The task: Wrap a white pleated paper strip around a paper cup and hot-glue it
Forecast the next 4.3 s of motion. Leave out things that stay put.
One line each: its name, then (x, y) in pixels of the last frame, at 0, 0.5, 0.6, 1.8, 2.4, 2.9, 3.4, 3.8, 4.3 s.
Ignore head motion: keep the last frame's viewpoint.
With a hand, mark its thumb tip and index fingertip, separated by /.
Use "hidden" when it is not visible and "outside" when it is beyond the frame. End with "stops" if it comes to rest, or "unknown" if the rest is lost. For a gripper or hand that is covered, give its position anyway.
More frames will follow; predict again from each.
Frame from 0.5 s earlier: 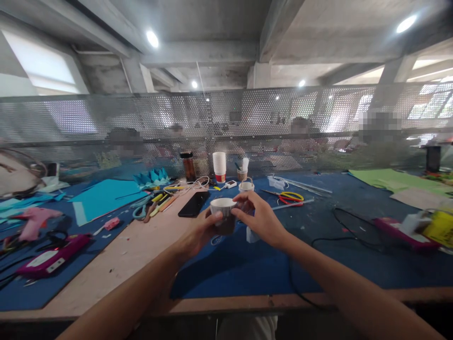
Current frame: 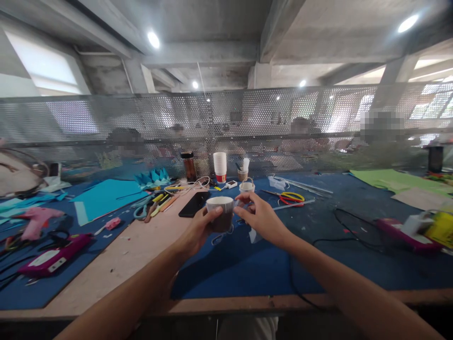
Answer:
twine-wrapped paper cup: (220, 213) (217, 209) (217, 209) (215, 206) (214, 204) (213, 204) (210, 204) (210, 204) (208, 200)
white pleated paper strip: (247, 213) (238, 212) (231, 215) (226, 221) (235, 235) (239, 230) (243, 235) (238, 253) (231, 253)
blue hot glue gun: hidden hidden (275, 226) (275, 226) (275, 226) (275, 226) (275, 226) (257, 220) (261, 211)
left hand: (222, 208)/(228, 204) (221, 205)/(220, 196) (221, 207)/(220, 196) (221, 210)/(213, 189) (220, 207)/(215, 194) (218, 206)/(215, 192) (215, 204)/(213, 191) (216, 207)/(212, 190) (219, 210)/(204, 186)
right hand: (236, 209)/(236, 202) (233, 214)/(231, 208) (230, 223)/(224, 216) (225, 227)/(222, 220) (232, 213)/(229, 210) (261, 213)/(269, 217) (272, 222)/(270, 221) (263, 224)/(274, 223) (269, 219)/(271, 220)

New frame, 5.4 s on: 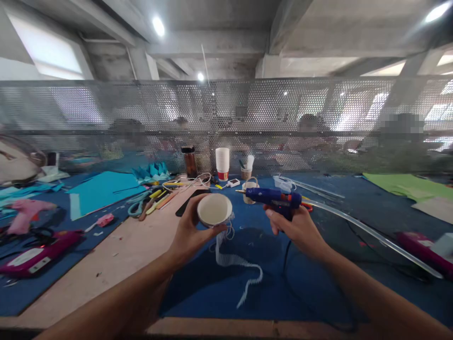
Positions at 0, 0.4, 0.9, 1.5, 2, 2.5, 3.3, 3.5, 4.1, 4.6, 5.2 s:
blue hot glue gun: (275, 199) (268, 214) (264, 218) (262, 220) (262, 220) (261, 220) (262, 219) stops
right hand: (265, 210)/(263, 214) (258, 224)/(265, 225) (257, 228)/(264, 228) (258, 229)/(262, 228) (257, 229)/(263, 228) (258, 229)/(264, 228) (259, 227)/(264, 228) (260, 226)/(265, 226) stops

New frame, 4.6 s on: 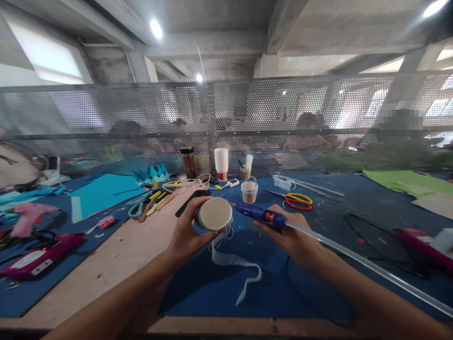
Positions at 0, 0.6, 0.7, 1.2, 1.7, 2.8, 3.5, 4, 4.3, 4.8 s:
twine-wrapped paper cup: (214, 214) (216, 216) (217, 217) (219, 219) (220, 220) (221, 221) (221, 221) (219, 220) (218, 218) (216, 215)
left hand: (222, 227)/(211, 199) (224, 230)/(215, 201) (224, 230)/(215, 201) (226, 233)/(217, 204) (227, 234)/(219, 205) (228, 236)/(221, 207) (228, 235)/(221, 206) (228, 234)/(219, 204) (226, 233)/(218, 203) (223, 230)/(215, 201)

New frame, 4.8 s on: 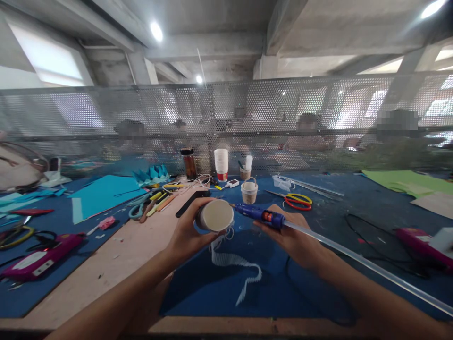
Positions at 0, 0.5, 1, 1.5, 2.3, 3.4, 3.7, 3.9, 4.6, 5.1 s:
white pleated paper strip: (236, 260) (236, 260) (235, 259) (235, 259) (234, 263) (232, 269) stops
left hand: (223, 230)/(215, 201) (221, 226)/(212, 198) (220, 223)/(209, 196) (219, 221)/(206, 194) (219, 219)/(220, 206) (217, 219)/(224, 203) stops

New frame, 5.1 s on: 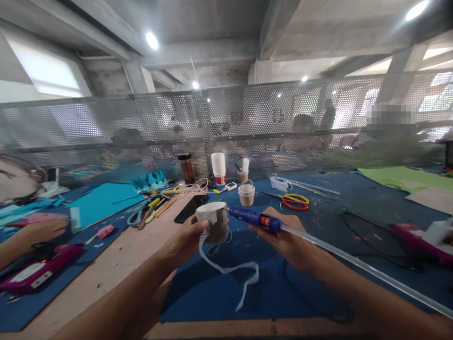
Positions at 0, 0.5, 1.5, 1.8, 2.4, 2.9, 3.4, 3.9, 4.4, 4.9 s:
white pleated paper strip: (226, 271) (226, 270) (224, 269) (225, 271) (225, 271) (225, 270) (224, 269) (223, 268) (213, 275) (213, 273)
left hand: (210, 221)/(222, 208) (209, 221)/(222, 209) (207, 218)/(221, 212) (208, 221)/(217, 221) (208, 222)/(223, 211) (207, 221)/(221, 211) (205, 220)/(220, 211) (203, 220)/(220, 210) (200, 220)/(219, 212) (198, 219)/(218, 213)

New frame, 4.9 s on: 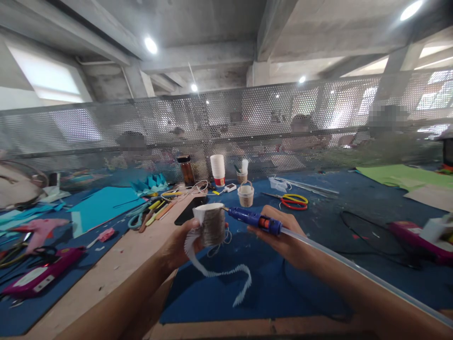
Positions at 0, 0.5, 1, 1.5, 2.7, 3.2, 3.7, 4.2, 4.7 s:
blue hot glue gun: (256, 221) (256, 221) (256, 221) (255, 224) (256, 223) (255, 222) (253, 228) stops
left hand: (198, 221)/(217, 214) (197, 222)/(218, 213) (197, 222)/(218, 212) (202, 221)/(220, 212) (199, 221)/(219, 210) (197, 220)/(218, 212) (204, 222)/(216, 208) (208, 223)/(218, 209) (205, 221)/(215, 212)

